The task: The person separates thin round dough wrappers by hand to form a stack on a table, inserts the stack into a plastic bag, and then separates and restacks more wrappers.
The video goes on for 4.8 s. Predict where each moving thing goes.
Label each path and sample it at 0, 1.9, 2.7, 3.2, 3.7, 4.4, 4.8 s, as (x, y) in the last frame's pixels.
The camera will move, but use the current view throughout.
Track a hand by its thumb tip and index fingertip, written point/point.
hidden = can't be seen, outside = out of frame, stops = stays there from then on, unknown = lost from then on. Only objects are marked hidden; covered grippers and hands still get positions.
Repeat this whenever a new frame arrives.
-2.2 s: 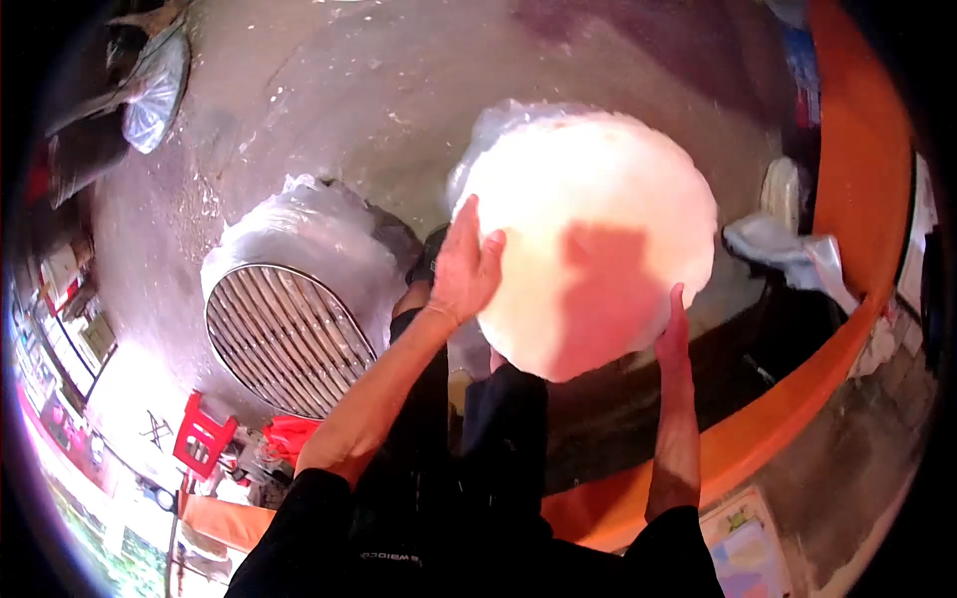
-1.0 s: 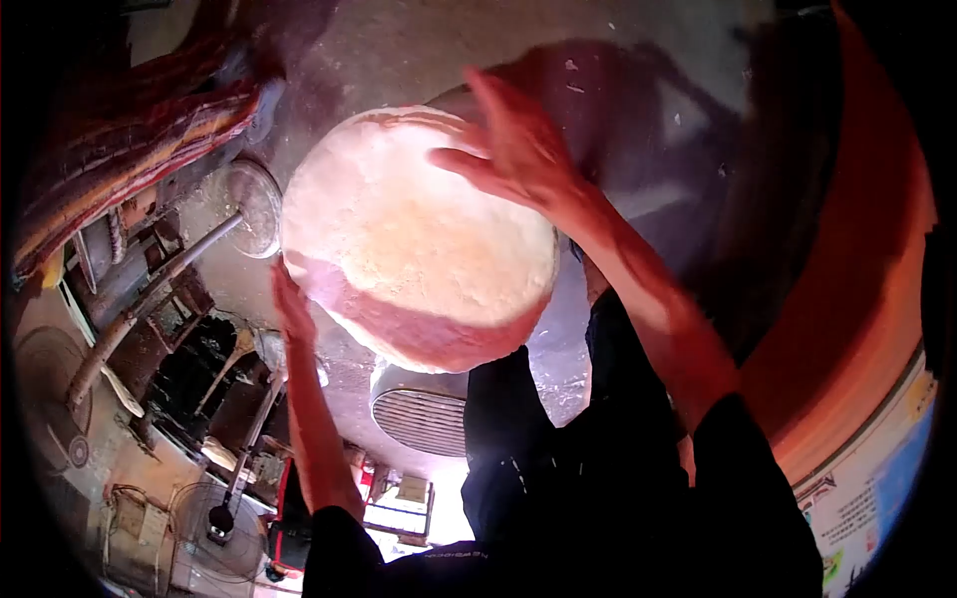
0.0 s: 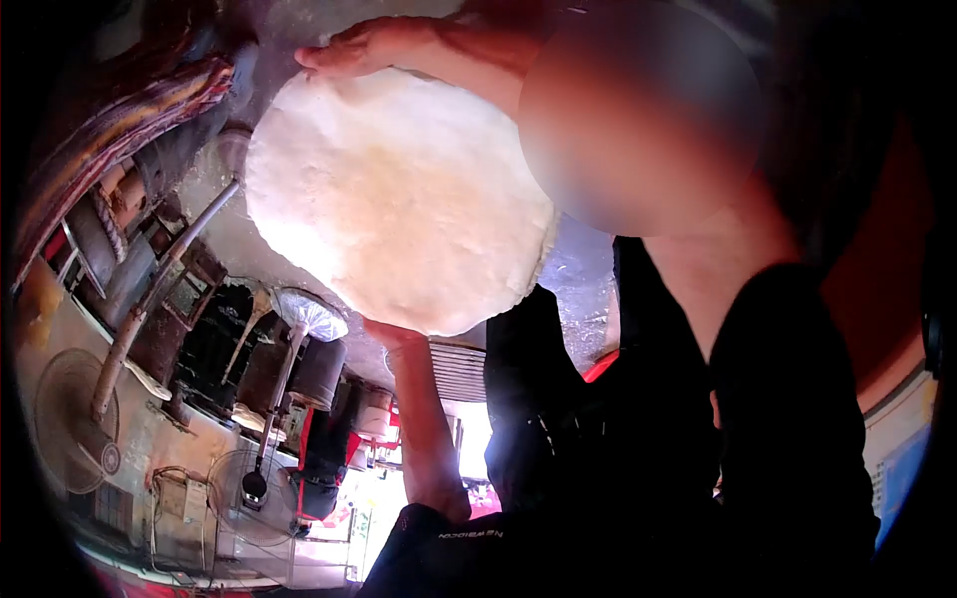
large clear plastic bag: (576, 269) (578, 164) (565, 260) hidden hidden hidden hidden
left hand: (357, 300)/(370, 268) (525, 257)/(534, 238) (457, 255)/(461, 237) (406, 264)/(406, 247) (321, 235)/(319, 224) (282, 188)/(272, 184) (383, 257)/(387, 244)
right hand: (292, 68)/(295, 79) (603, 157)/(580, 156) (568, 122)/(568, 122) (539, 33)/(542, 36) outside outside (532, 20)/(536, 9)

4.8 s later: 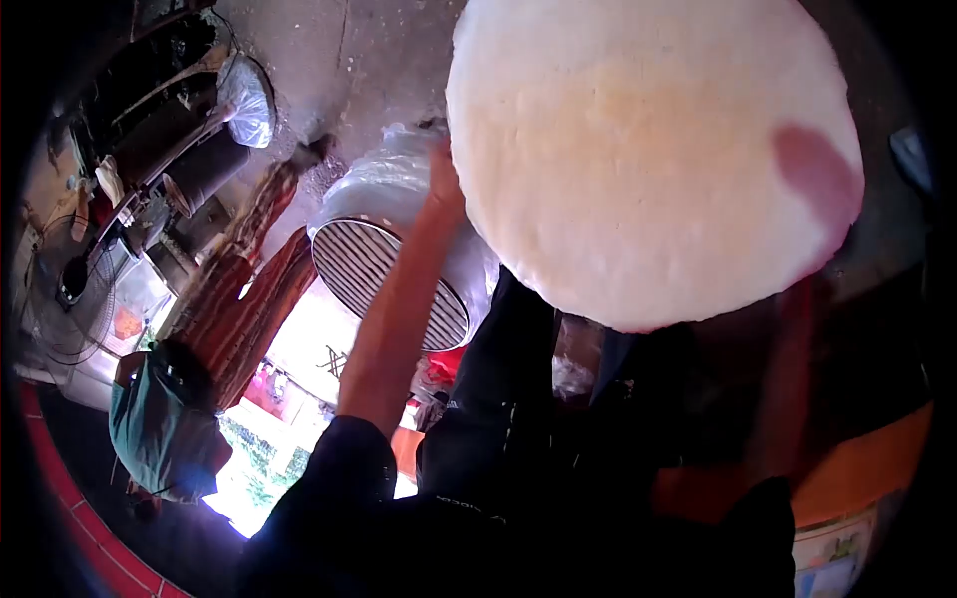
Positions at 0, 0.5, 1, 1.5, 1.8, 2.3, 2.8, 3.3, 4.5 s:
large clear plastic bag: hidden (582, 310) (613, 322) (606, 310) (612, 316) (643, 260) (643, 260) (643, 260) hidden
left hand: (479, 137)/(491, 128) (529, 229)/(526, 215) (496, 249)/(495, 239) (454, 54)/(471, 57) (405, 31)/(408, 38) (635, 312)/(685, 290) (644, 303)/(684, 293) (557, 529)/(573, 524) (418, 499)/(420, 496)
right hand: (824, 202)/(822, 189) (737, 262)/(737, 247) (750, 332)/(753, 317) (829, 196)/(811, 184) (868, 227)/(858, 214) (762, 413)/(774, 399) (598, 536)/(612, 548) (524, 552)/(538, 548) (415, 496)/(419, 494)

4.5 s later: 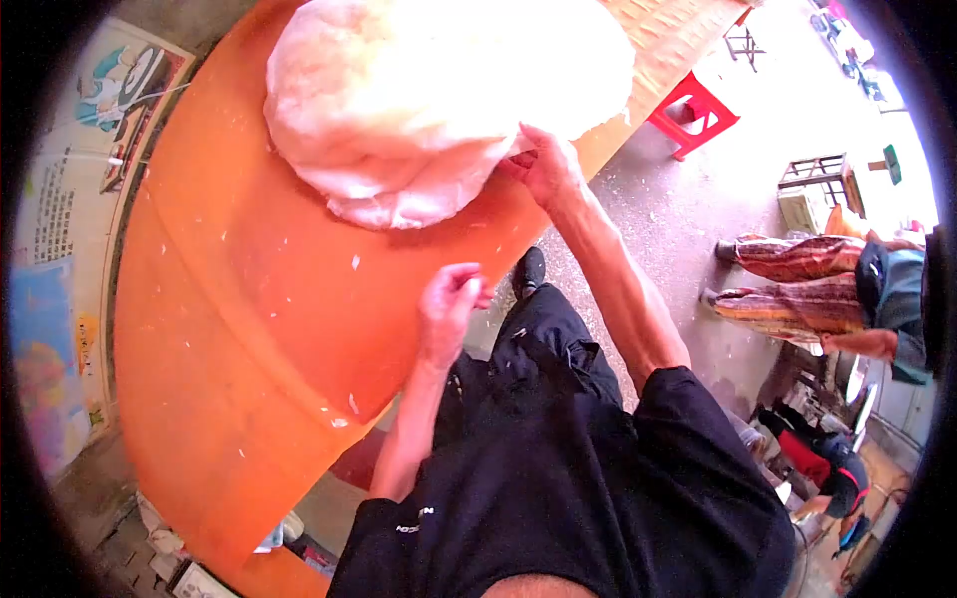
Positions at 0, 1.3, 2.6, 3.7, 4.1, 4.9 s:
loose pile of thin wrappers: (441, 97) (442, 77) (433, 51) (180, 54) (444, 67) (441, 95)
left hand: (475, 282)/(477, 268) (473, 113)/(477, 106) unknown
right hand: (523, 122)/(514, 125) (523, 30)/(513, 27) outside outside (487, 77)/(464, 78) (505, 100)/(484, 103)

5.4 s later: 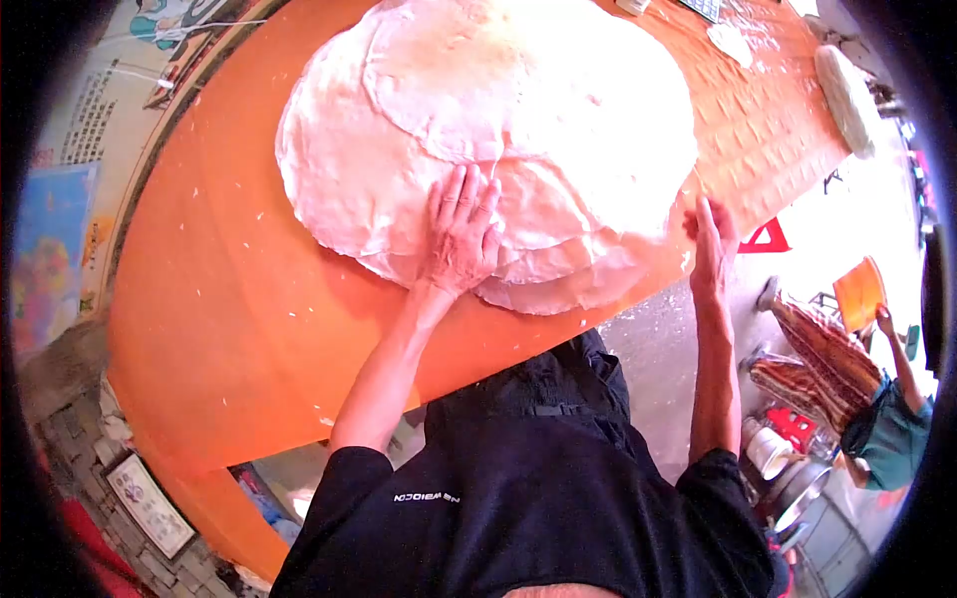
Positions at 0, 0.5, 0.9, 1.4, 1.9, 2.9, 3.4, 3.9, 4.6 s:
small bunch of thin round wrappers: (464, 78) (449, 60) outside (485, 137) (484, 143) (515, 144) (700, 46) (443, 195) (433, 61)
left hand: (497, 225)/(496, 184) (432, 251)/(423, 228) (410, 204)/(446, 190) (416, 198)/(457, 169) (417, 191)/(457, 159) (454, 210)/(464, 196) (413, 237)/(416, 217) (411, 262)/(427, 241) (350, 261)/(356, 255)
right hand: (681, 196)/(677, 191) (531, 109)/(526, 99) unknown

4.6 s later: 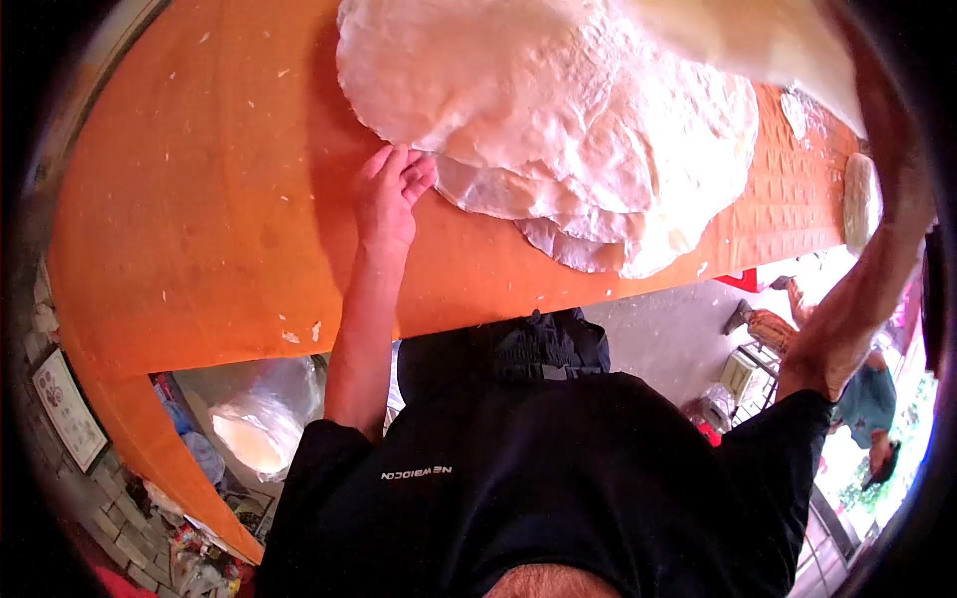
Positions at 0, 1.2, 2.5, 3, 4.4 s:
small bunch of thin round wrappers: (748, 37) (483, 27) (795, 78) (662, 15) (541, 37)
left hand: (404, 148)/(407, 145) (421, 133)/(449, 126) (557, 150)/(565, 148) (557, 111)/(563, 112) (478, 120)/(477, 115)
right hand: (803, 8)/(810, 8) (527, 7)/(533, 7) (823, 49)/(822, 41) (714, 35)/(720, 29) (598, 78)/(582, 75)

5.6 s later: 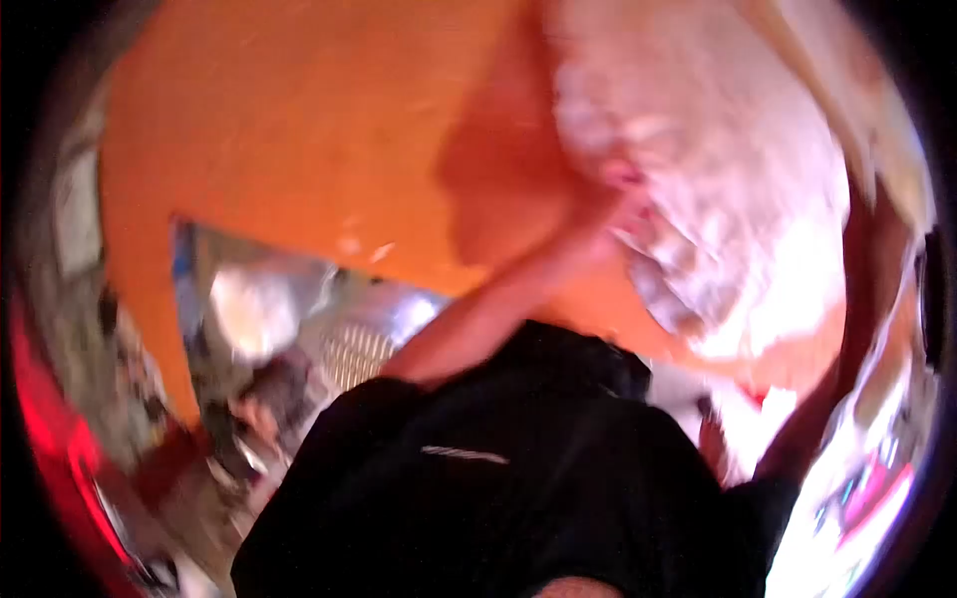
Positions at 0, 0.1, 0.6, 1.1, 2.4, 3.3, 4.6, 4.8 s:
small bunch of thin round wrappers: (845, 97) (763, 89) (731, 89) (746, 132) (844, 146) (807, 111) (744, 77) (723, 94)
left hand: (650, 189)/(651, 187) (654, 191)/(651, 193) (695, 212)/(699, 219) (702, 202)/(716, 202) (725, 149)/(720, 138) (759, 149)/(756, 153) (626, 124)/(616, 132) (626, 118)/(613, 128)
right hand: (779, 198)/(782, 199) (733, 219)/(737, 217) (749, 207)/(753, 198) (732, 227)/(733, 219) (880, 138)/(883, 133) (795, 170)/(796, 158) (785, 145)/(778, 144) (719, 148)/(713, 148)

